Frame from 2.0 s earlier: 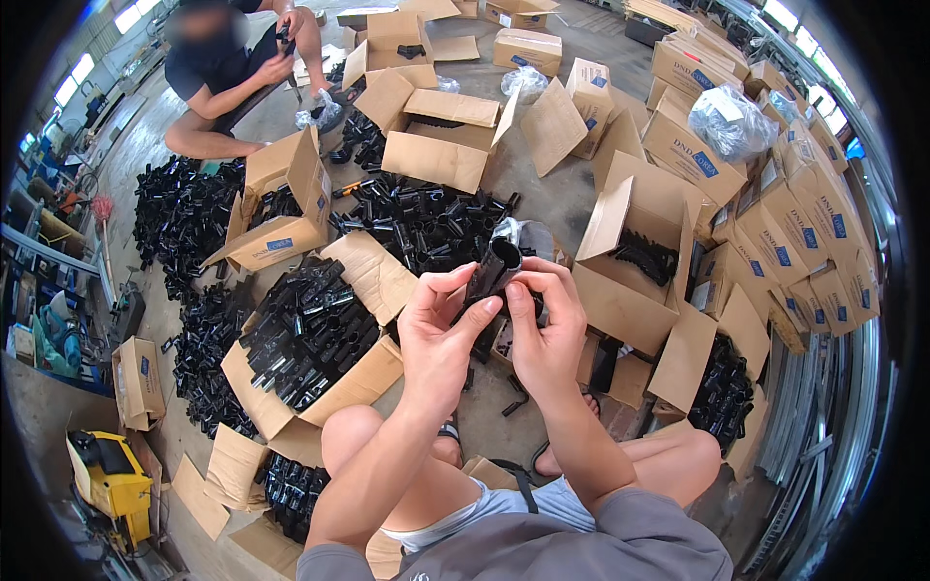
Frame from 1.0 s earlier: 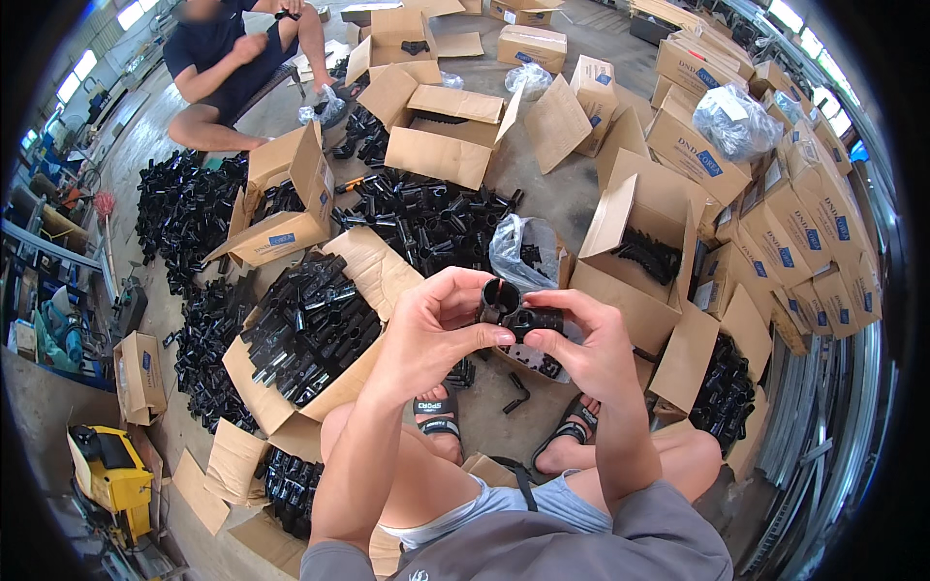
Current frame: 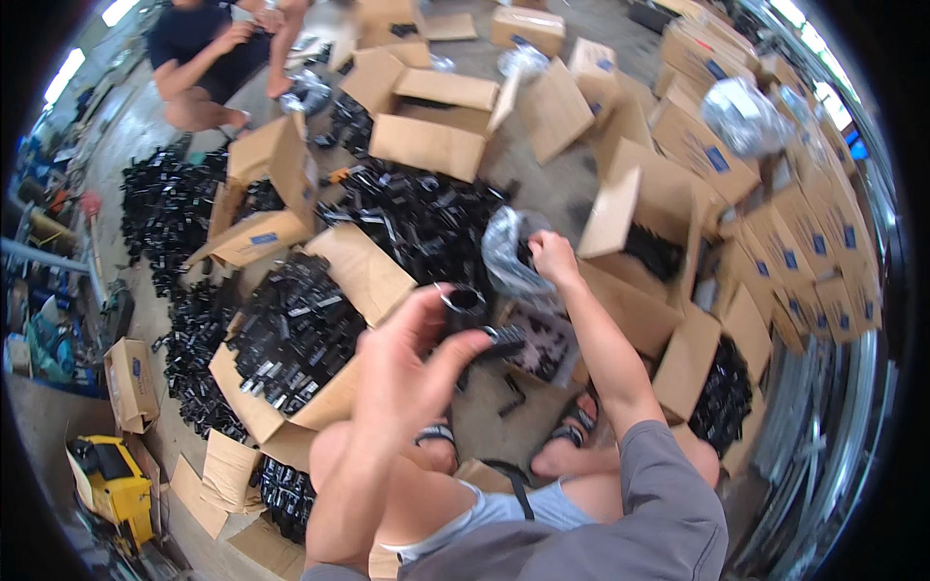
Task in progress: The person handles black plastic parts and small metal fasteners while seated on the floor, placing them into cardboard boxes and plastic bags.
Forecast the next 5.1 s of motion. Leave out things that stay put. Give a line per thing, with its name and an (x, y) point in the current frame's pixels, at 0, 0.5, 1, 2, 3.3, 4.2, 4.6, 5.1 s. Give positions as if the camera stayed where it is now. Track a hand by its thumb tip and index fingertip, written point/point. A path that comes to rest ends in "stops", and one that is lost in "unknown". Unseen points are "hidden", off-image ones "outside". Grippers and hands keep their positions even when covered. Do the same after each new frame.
black pipe joint assembly: (474, 324) (506, 331) (491, 309) (387, 290) (406, 285) (460, 288) (488, 302) (512, 315)
left hand: (483, 339)/(458, 298) (528, 343)/(504, 303) (512, 323)/(479, 284) (339, 279)/(369, 278) (374, 274)/(386, 269) (406, 270)/(435, 268) (464, 303)/(455, 262) (519, 343)/(506, 294)
right hand: (534, 245)/(533, 245) (529, 241)/(529, 241) (538, 229)/(538, 228) (497, 338)/(494, 333) (433, 364)/(441, 360) (503, 331)/(516, 314) (526, 329)/(534, 311) (545, 332)/(534, 307)

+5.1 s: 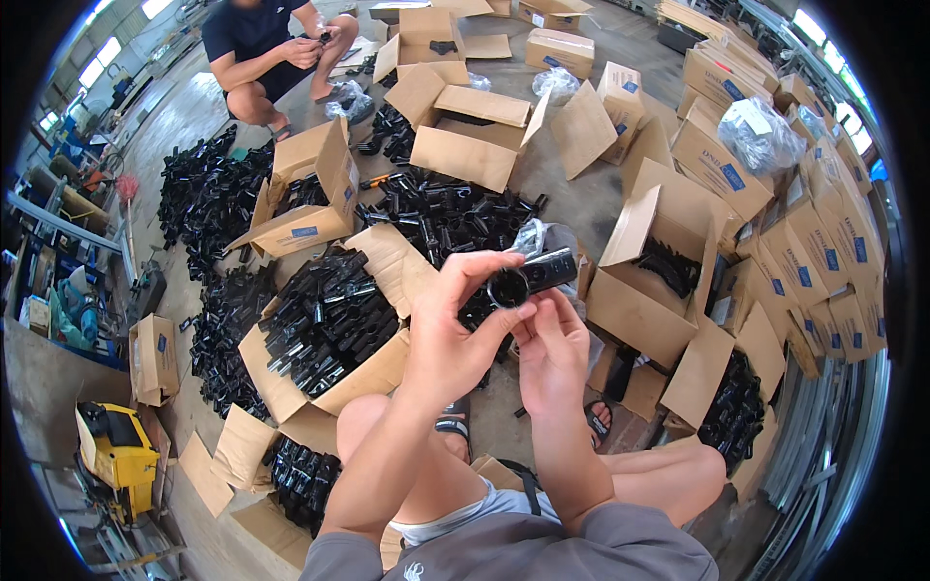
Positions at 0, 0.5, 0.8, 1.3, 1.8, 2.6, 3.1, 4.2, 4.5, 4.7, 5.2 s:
black pipe joint assembly: (517, 283) (525, 311) (522, 301) (502, 291) (507, 279) (485, 264) (487, 263) (480, 263) (485, 263) stops
left hand: (523, 306)/(511, 261) (516, 293)/(525, 289) (502, 283)/(512, 282) (480, 272)/(484, 267) (496, 269)/(490, 259) (482, 271)/(466, 254) (487, 275)/(471, 257) stops
right hand: (547, 301)/(539, 281) (527, 310)/(529, 293) (562, 289)/(549, 277) (564, 347)/(561, 347) (577, 349)/(578, 347) (502, 272)/(507, 258) (501, 282)/(508, 265) (497, 279)/(501, 267) (506, 279)/(513, 267) stops

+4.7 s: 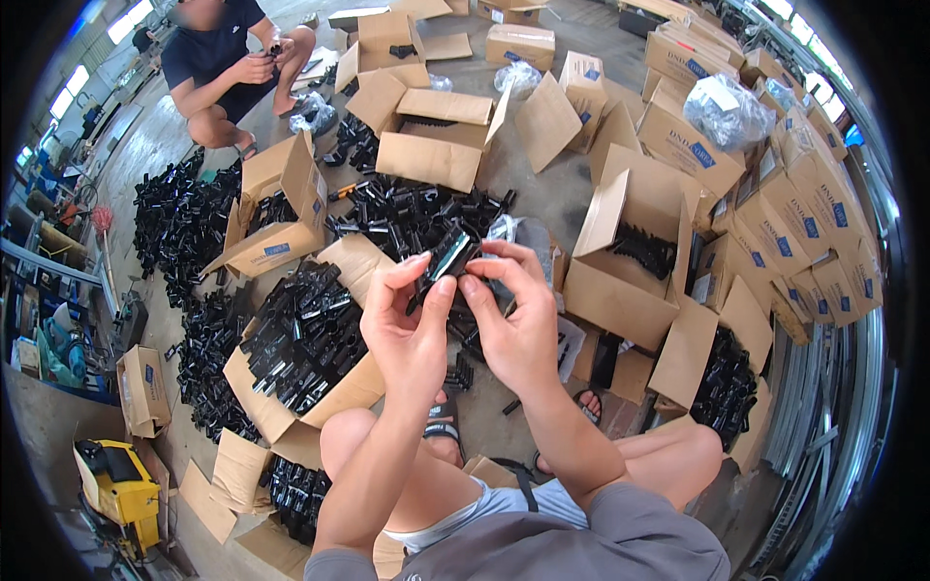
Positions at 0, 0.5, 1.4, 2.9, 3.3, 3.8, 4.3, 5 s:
black pipe joint assembly: (449, 264) (451, 268) (455, 264) (475, 284) (489, 305) (523, 319) (776, 371) hidden
left hand: (448, 286)/(427, 267) (449, 287)/(428, 270) (454, 286)/(431, 269) (478, 305)/(454, 257) (495, 320)/(474, 275) (531, 332)/(510, 278) (502, 341)/(478, 276) (441, 291)/(446, 290)
right hand: (469, 282)/(472, 268) (471, 283)/(472, 274) (475, 276)/(472, 275) (520, 295)/(482, 286) (512, 318)/(501, 286) (539, 330)/(530, 299) (776, 361)/(776, 361) (751, 358)/(747, 363)

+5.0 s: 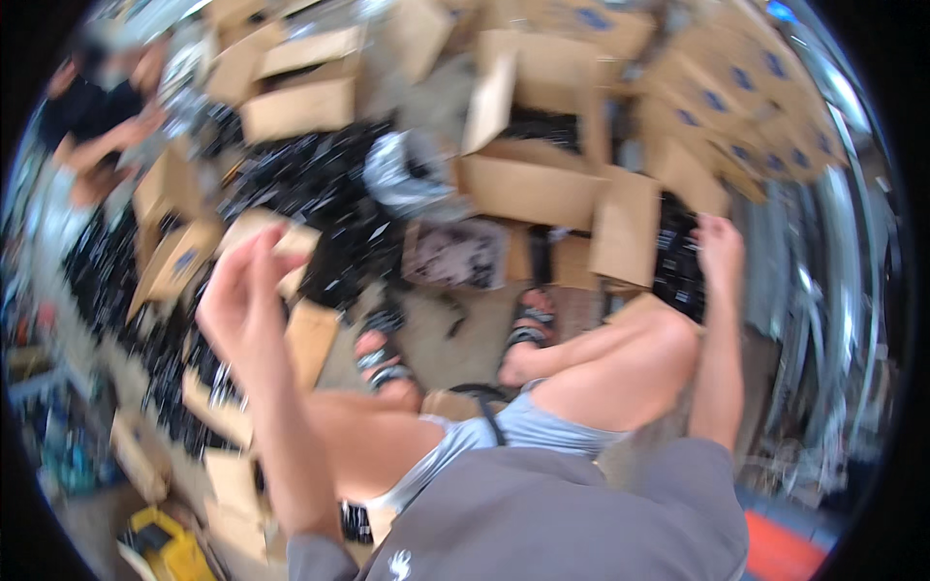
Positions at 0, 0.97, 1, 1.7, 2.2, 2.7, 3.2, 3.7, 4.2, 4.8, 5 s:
black L-shaped joint half: (455, 312) (456, 309) (455, 308) (451, 313) (426, 315) (389, 264) (416, 275) (377, 223) (370, 223) (318, 221) (313, 221)
black pipe joint half: hidden (393, 308) (392, 308) (398, 308) (398, 288) (371, 264) (396, 274) (346, 213) (346, 212) (278, 215) (280, 215)
left hand: (261, 243)/(274, 238) (392, 311)/(380, 309) (392, 311)/(380, 309) (394, 314)/(385, 311) (385, 280)/(394, 281) (392, 284)/(375, 263) (409, 301)/(397, 267) (351, 231)/(343, 195) (343, 238)/(322, 186) (286, 223)/(277, 196) (290, 222)/(274, 200)
right hand: (705, 214)/(703, 220) (461, 314)/(470, 306) (462, 314)/(470, 306) (458, 314)/(467, 310) (439, 302)/(442, 291) (406, 284)/(400, 249) (430, 264)/(424, 228) (413, 209)/(407, 181) (404, 212)/(400, 180) (485, 189)/(483, 191) (467, 240)/(468, 237)

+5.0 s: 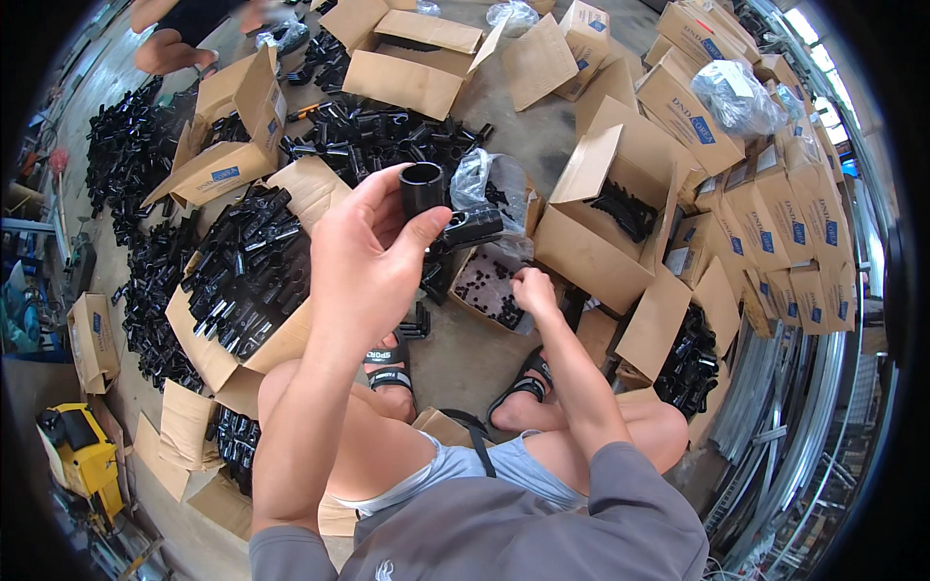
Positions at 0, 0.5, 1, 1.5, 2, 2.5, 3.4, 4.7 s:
black L-shaped joint half: (459, 222) (433, 198) (425, 184) (451, 183) (434, 159) (465, 177) (506, 206) (471, 222)
black pipe joint half: (427, 198) (398, 177) (418, 172) (433, 173) (391, 163) (419, 178) (471, 188) (463, 194)
left hand: (443, 214)/(428, 178) (415, 196)/(398, 158) (436, 204)/(413, 155) (442, 197)/(421, 151) (373, 144)/(391, 146) (400, 159)/(418, 159) (489, 221)/(474, 151) (439, 188)/(447, 184)
right hand: (516, 280)/(517, 278) (495, 248)/(498, 262) (483, 183)/(481, 188) (502, 184)/(504, 184) (493, 209)/(494, 192) (482, 221)/(490, 205) (518, 228)/(509, 212) (521, 250)/(519, 251)

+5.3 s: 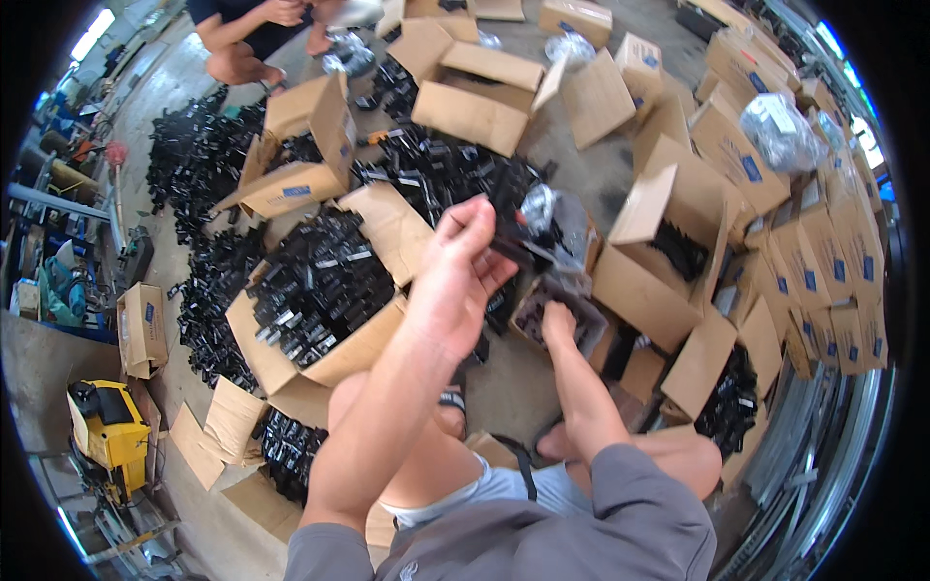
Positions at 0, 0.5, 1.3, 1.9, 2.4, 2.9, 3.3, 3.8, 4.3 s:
black L-shaped joint half: (516, 240) (523, 218) (537, 229) (535, 225) (540, 226) (546, 220) (545, 224) (541, 223) (542, 216)
black pipe joint half: (504, 221) (513, 190) (530, 205) (529, 202) (533, 204) stops
left hand: (481, 206)/(487, 204) (497, 205)/(491, 185) (524, 233)/(510, 204) (523, 231)/(509, 199) (525, 234)/(512, 202) (527, 242)/(514, 211) (529, 244)/(516, 212) (524, 239)/(510, 209) (526, 237)/(512, 207)
right hand: (552, 312)/(548, 312) (549, 280)/(555, 273) (555, 229)/(552, 209) (553, 221)/(548, 206) (550, 236)/(550, 213) (558, 241)/(558, 223) (559, 240)/(556, 221) (558, 231)/(553, 215) (549, 230)/(551, 209)

